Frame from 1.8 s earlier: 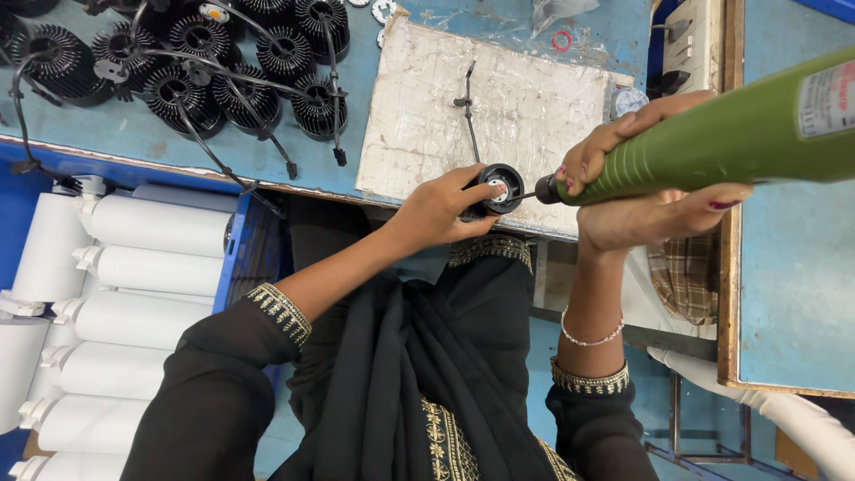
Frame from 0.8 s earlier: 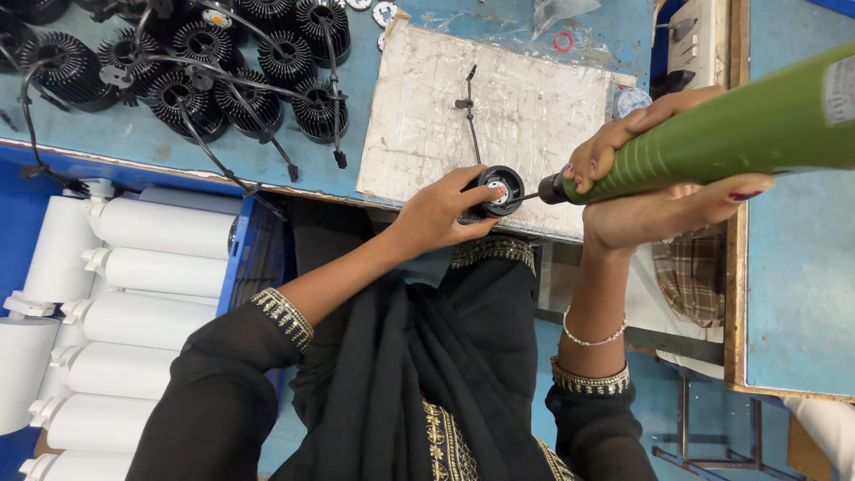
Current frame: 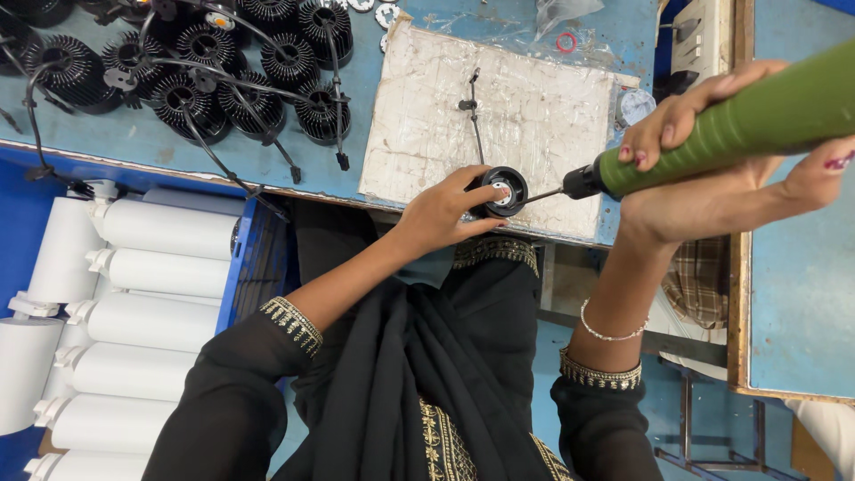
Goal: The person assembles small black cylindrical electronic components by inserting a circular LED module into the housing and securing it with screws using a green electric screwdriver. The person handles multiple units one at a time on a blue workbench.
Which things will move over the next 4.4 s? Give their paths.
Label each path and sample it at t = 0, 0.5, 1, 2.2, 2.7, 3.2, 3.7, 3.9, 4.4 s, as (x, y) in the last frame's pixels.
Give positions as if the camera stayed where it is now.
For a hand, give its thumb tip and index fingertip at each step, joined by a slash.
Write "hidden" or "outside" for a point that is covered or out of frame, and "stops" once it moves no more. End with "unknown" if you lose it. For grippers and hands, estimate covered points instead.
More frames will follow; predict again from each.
green electric screwdriver: (728, 130) (716, 136) (706, 125) (729, 110) (735, 121) (829, 123) outside outside outside
left hand: (500, 225)/(503, 191) (499, 223)/(502, 190) (499, 220)/(503, 188) (497, 220)/(502, 191) (497, 222)/(501, 191) (498, 212)/(512, 172) (556, 176)/(561, 169) (559, 167)/(560, 164) (551, 6)/outside
right hand: outside/(703, 112) (845, 194)/(688, 127) (834, 187)/(679, 115) (798, 177)/(648, 119) (815, 198)/(662, 125) outside/(790, 118) outside/(793, 181) outside/(782, 170) outside/(753, 194)

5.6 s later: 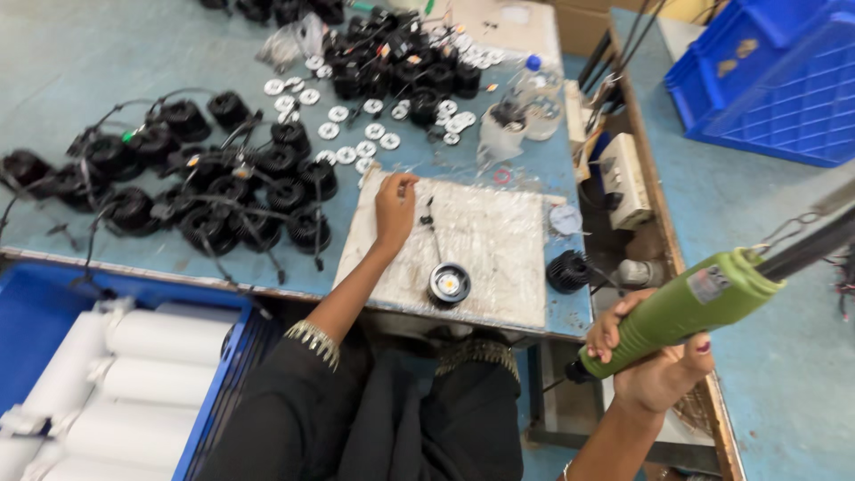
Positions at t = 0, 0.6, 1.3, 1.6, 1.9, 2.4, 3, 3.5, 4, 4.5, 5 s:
green electric screwdriver: (675, 311) (671, 335) (692, 326) (690, 322) (689, 337) (686, 359) (665, 344) (660, 340) (648, 347) stops
clear plastic bag of screws: (289, 44) (289, 44) (313, 31) (316, 45) (288, 22) (435, 87) (454, 137) (427, 125) (409, 147) (391, 151) (412, 144)
left hand: (410, 185)/(414, 180) (347, 44)/(342, 27) (319, 64)/(311, 60) (297, 51)/(282, 43) (278, 9)/(285, 6) (412, 76)/(413, 76) (417, 136)/(439, 135) (427, 131)/(431, 113) (389, 153)/(391, 142) (383, 139)/(393, 131) (415, 125)/(407, 129)
right hand: (712, 341)/(623, 316) (704, 363)/(623, 344) (722, 349)/(644, 325) (715, 342)/(641, 320) (720, 357)/(641, 328) (714, 384)/(639, 347) (683, 363)/(620, 333) (687, 364)/(621, 329) (678, 368)/(614, 335) stops

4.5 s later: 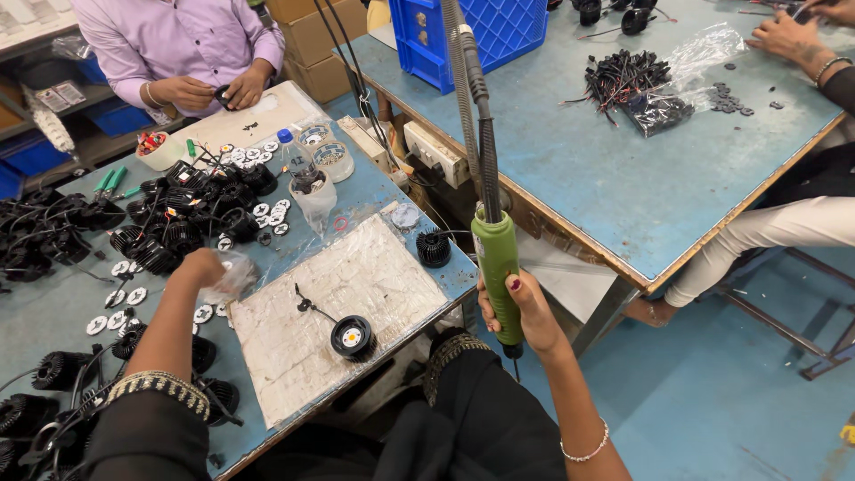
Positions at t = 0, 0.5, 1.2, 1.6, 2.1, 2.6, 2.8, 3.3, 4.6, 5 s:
green electric screwdriver: (498, 277) (498, 276) (501, 275) (505, 273) (499, 269) (489, 271) (485, 271) (494, 267) (496, 268) (501, 259)
clear plastic bag of screws: (231, 277) (239, 260) (231, 259) (238, 249) (234, 261) (225, 269) (225, 276) (222, 269) (224, 264) (222, 245)
left hand: (229, 270)/(234, 256) (244, 240)/(242, 247) (233, 255)/(235, 250) (240, 253)/(242, 249) (244, 258)/(244, 256) (248, 267)/(248, 264) (237, 277)/(238, 275) (231, 263)/(229, 267) (236, 261)/(234, 265) (230, 236)/(230, 235)

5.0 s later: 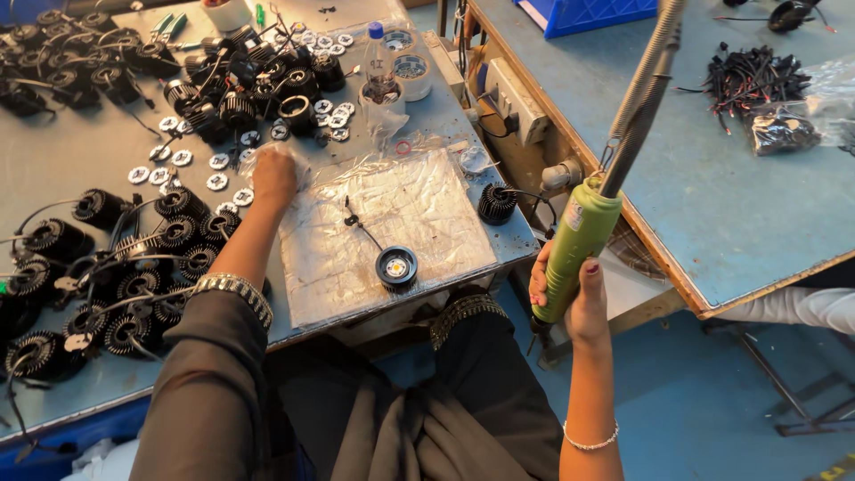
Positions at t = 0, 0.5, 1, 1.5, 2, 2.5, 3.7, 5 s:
green electric screwdriver: (574, 251) (577, 255) (579, 249) (571, 251) (567, 253) (564, 253) (557, 196) (521, 161)
clear plastic bag of screws: (278, 168) (263, 165) (253, 143) (232, 154) stops
left hand: (283, 161)/(283, 160) (276, 157)/(274, 157) (250, 129)/(252, 116) (371, 167)/(379, 162) (383, 191)/(385, 192) (406, 190)/(401, 191) (437, 342)/(437, 334) (412, 302)/(413, 296)
right hand: (599, 266)/(542, 258) (601, 268)/(547, 261) (607, 266)/(551, 259) (595, 266)/(542, 260) (592, 264)/(540, 259) (589, 260)/(536, 261) (656, 214)/(527, 232) (638, 147)/(510, 162)

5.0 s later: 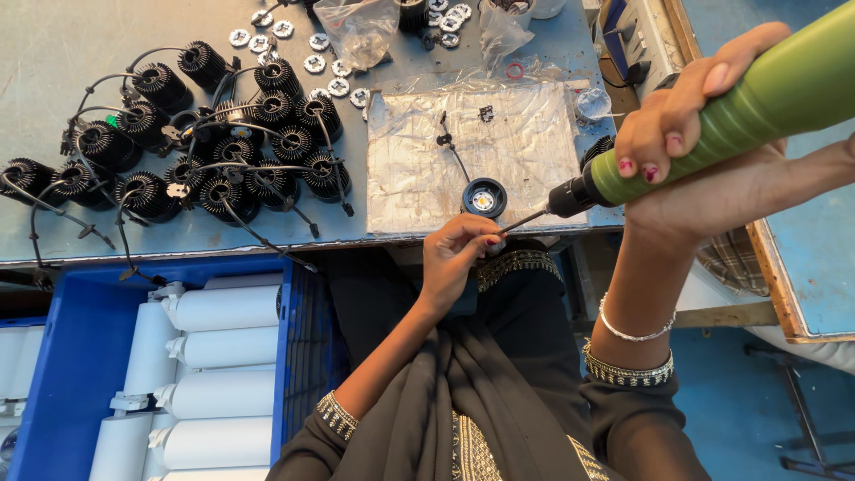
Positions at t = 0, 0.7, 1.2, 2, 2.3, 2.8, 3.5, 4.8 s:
green electric screwdriver: (728, 118) (686, 58) (634, 54) (635, 57) (603, 54) (568, 53) (569, 53) (543, 50)
left hand: (494, 238)/(496, 233) (495, 194)/(497, 184) (478, 193)/(491, 185) (499, 212)/(490, 183) (499, 238)/(487, 196) (498, 231)/(487, 201) stops
right hand: outside/(713, 115) (799, 86)/(655, 51) (675, 95)/(572, 84) (676, 90)/(573, 84) (652, 71)/(554, 79) (620, 52)/(527, 72) (616, 49)/(524, 75) (577, 49)/(500, 71)

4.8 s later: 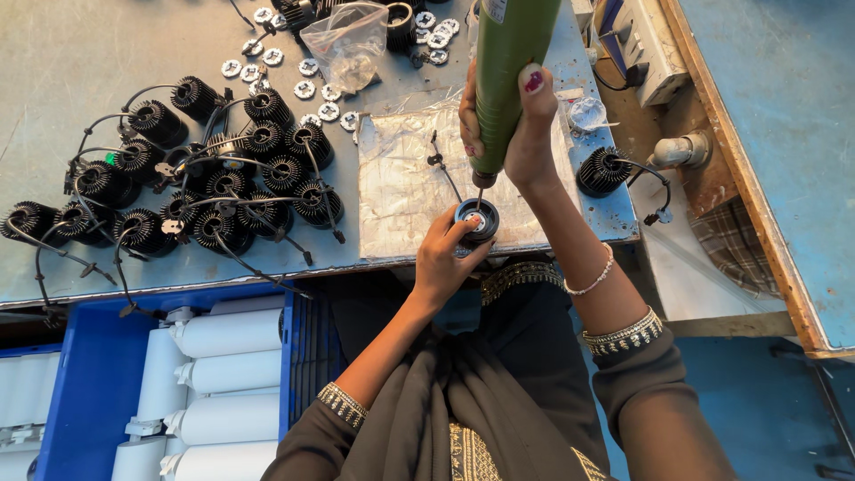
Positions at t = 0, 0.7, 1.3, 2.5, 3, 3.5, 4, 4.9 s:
green electric screwdriver: (508, 73) (529, 73) (524, 73) (518, 74) (508, 74) (511, 73) (498, 68) (502, 69)
right hand: (536, 72)/(472, 96) (572, 72)/(491, 101) (561, 73)/(484, 99) (558, 67)/(481, 99) (541, 69)/(473, 97) (551, 77)/(474, 101) (532, 79)/(467, 103) (538, 75)/(470, 106)

